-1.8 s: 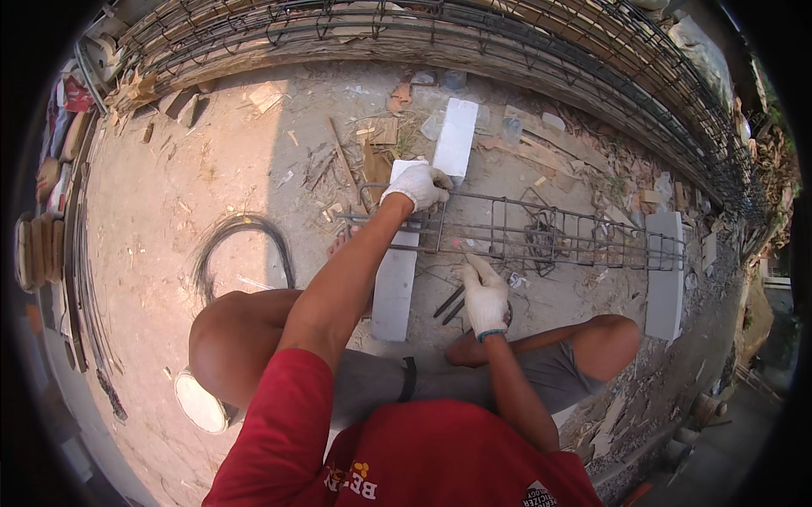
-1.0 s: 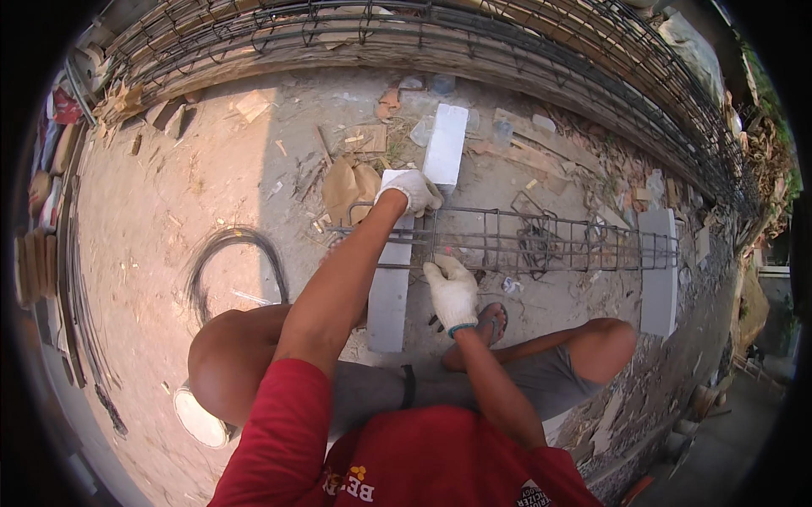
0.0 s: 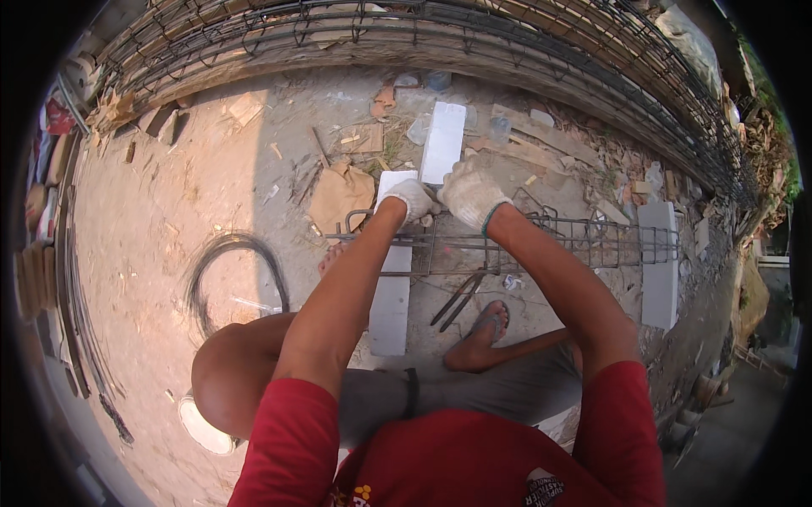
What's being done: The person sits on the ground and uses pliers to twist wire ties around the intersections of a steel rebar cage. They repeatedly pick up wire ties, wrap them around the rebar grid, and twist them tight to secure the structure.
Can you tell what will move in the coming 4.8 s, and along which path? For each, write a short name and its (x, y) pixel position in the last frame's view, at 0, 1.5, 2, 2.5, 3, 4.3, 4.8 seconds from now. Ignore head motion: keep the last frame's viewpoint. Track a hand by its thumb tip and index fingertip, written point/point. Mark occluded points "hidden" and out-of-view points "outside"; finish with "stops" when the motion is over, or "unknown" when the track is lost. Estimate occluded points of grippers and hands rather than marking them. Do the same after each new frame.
thin tie wire strand: (438, 195) (438, 212) (438, 211) (441, 206) (441, 210) (439, 215) (431, 218)
left hand: (436, 214)/(435, 211) (436, 211)/(437, 211) (435, 209)/(437, 211) (439, 208)/(440, 211) (439, 206)/(438, 214) (445, 199)/(435, 212) (434, 208)/(433, 214)
right hand: (459, 194)/(458, 190) (444, 225)/(447, 208) (449, 221)/(452, 208) (448, 206)/(448, 207) (449, 204)/(448, 202) (441, 248)/(443, 224) (432, 248)/(435, 233)

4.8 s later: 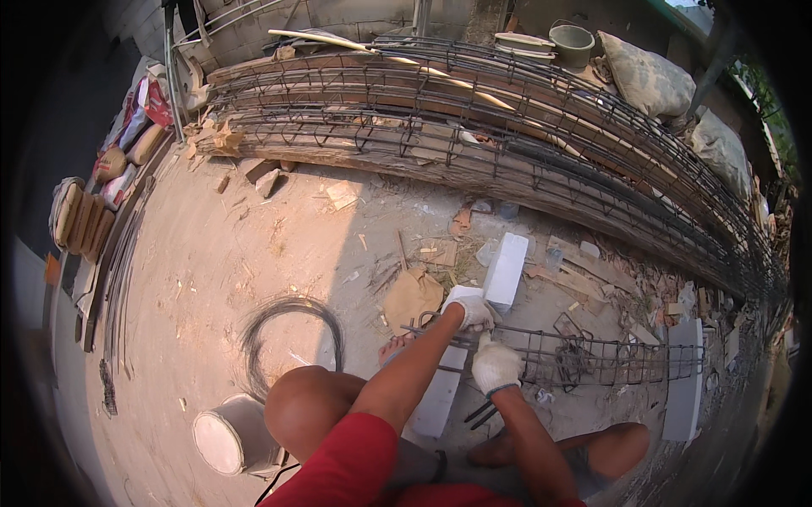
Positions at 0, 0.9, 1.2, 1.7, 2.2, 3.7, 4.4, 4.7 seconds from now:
left hand: (491, 322)/(489, 327) (481, 330)/(490, 322) (478, 328)/(487, 320) (470, 319)/(481, 313) (469, 316)/(475, 311) (485, 328)/(494, 318) stops
right hand: (484, 355)/(488, 343) (472, 353)/(475, 348) (464, 352)/(465, 347) (457, 351)/(465, 342) (447, 340)/(442, 350) (501, 314)/(505, 317) (500, 325)/(505, 322) (508, 334)/(510, 334)

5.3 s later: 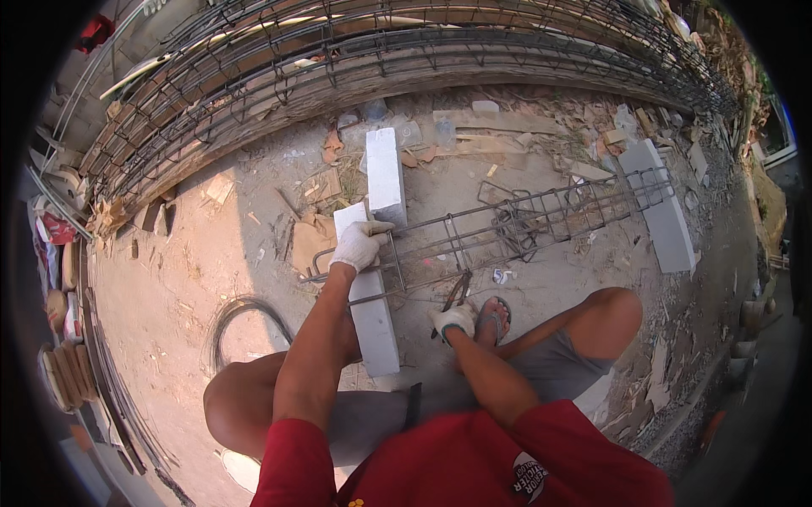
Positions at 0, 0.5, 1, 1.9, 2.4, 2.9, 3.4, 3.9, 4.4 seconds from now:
long-handled steel pliers: (457, 295) (463, 309) (455, 254) (426, 219) (426, 219) (418, 214) stops
left hand: (386, 240)/(393, 230) (390, 238)/(397, 229) (395, 235)/(405, 221) stops
right hand: (438, 313)/(469, 309) (454, 319)/(451, 320) (485, 279)/(476, 262) (454, 208)/(450, 199) (458, 218)/(449, 197) (451, 206)/(438, 180) (458, 216)/(453, 196) (451, 205)/(449, 181) (452, 195)/(421, 177)

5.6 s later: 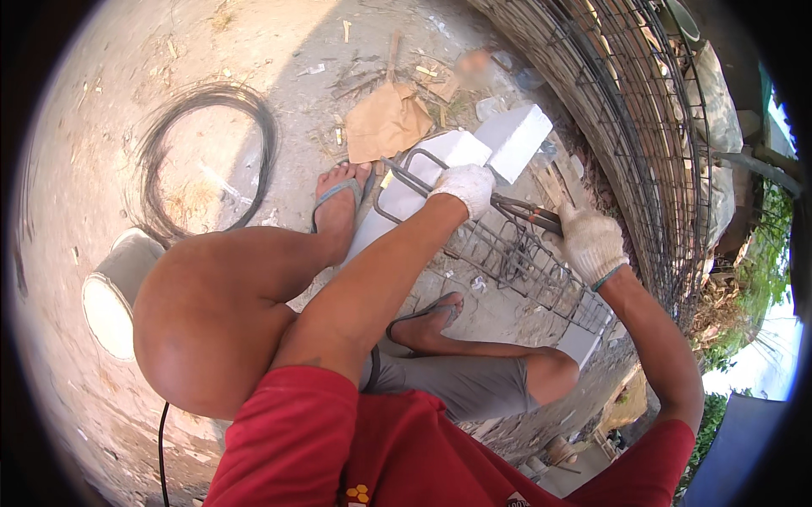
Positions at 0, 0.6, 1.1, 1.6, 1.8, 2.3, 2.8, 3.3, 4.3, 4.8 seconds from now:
long-handled steel pliers: (523, 212) (524, 217) (536, 300) (533, 295) (504, 285) (500, 276) stops
thin tie wire strand: hidden hidden hidden hidden hidden (431, 239) (428, 232) (422, 250) (420, 244) (425, 259)
left hand: (474, 197)/(484, 193) (473, 198)/(485, 193) (489, 204)/(484, 198) (473, 180)/(463, 170) (490, 183)/(476, 168) (432, 245)/(431, 229) stops
right hand: (553, 237)/(571, 226) (551, 248)/(559, 243) (525, 322)/(527, 302) (532, 286)/(535, 279) (513, 282)/(520, 277) (437, 237)/(422, 235) (430, 214)/(422, 217) (406, 269)/(410, 261) (407, 258)/(410, 246) (417, 281)/(417, 276)

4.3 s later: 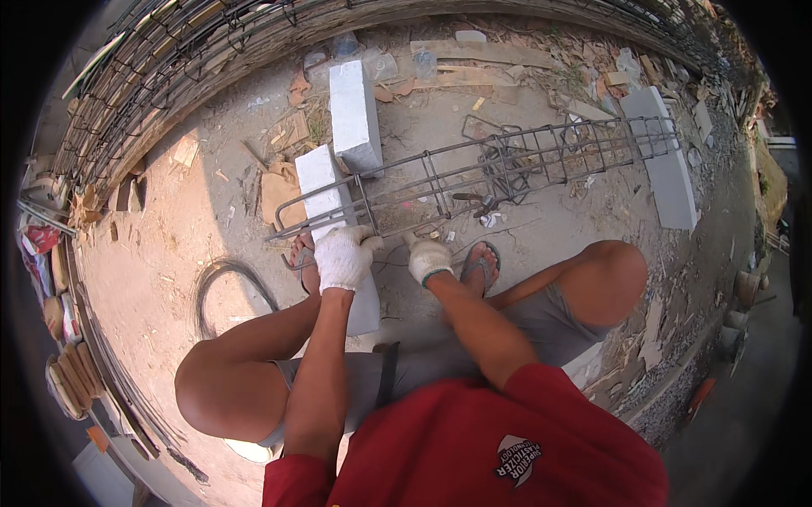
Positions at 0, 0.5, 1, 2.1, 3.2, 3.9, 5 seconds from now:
thin tie wire strand: (396, 241) (389, 254) (402, 301) (489, 280) (502, 243) (436, 265) (378, 216)
left hand: (379, 242)/(370, 236) (378, 240)/(369, 231) (411, 312)/(391, 290) (398, 324)/(397, 317) (452, 264)/(444, 254) (432, 252)/(429, 250) (383, 232)/(380, 230)
right hand: (413, 254)/(411, 242) (401, 276)/(404, 269) (404, 308)/(398, 296) (639, 194)/(631, 173) (628, 174)/(677, 164) (438, 292)/(435, 282) (388, 209)/(385, 204)

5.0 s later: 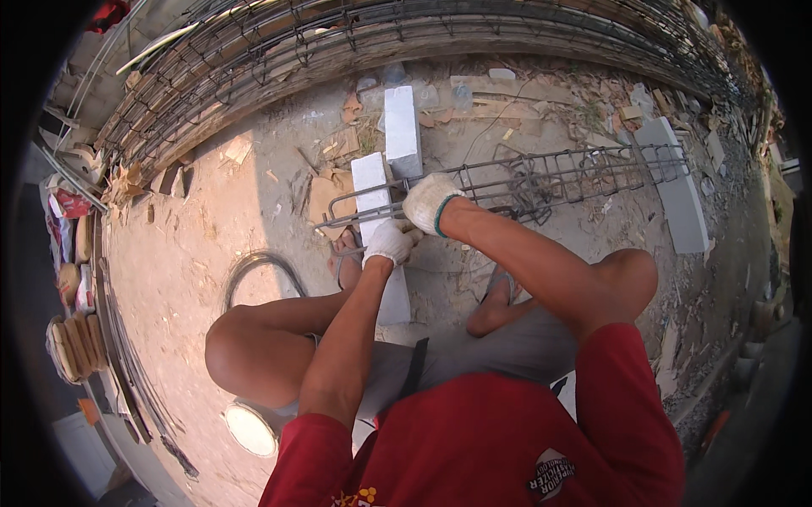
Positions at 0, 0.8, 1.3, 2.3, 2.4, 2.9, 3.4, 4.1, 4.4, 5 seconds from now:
thin tie wire strand: (416, 222) (422, 238) (416, 241) (422, 251) (424, 258) (424, 246) (427, 241) hidden hidden hidden
left hand: (419, 237)/(416, 237) (422, 235)/(419, 237) (416, 236)/(415, 237) (423, 233)/(418, 231) (423, 235)/(417, 233) (419, 235)/(414, 234) (426, 232)/(418, 231) (414, 237)/(413, 238) (368, 239)/(376, 225) (400, 238)/(396, 229)
right hand: (426, 214)/(423, 212) (427, 236)/(425, 244) (421, 240)/(421, 252) (421, 272)/(421, 255) (429, 277)/(428, 270) (422, 260)/(427, 260) (417, 257)/(421, 254) (405, 213)/(407, 208) (371, 200)/(373, 199) (390, 205)/(387, 203)

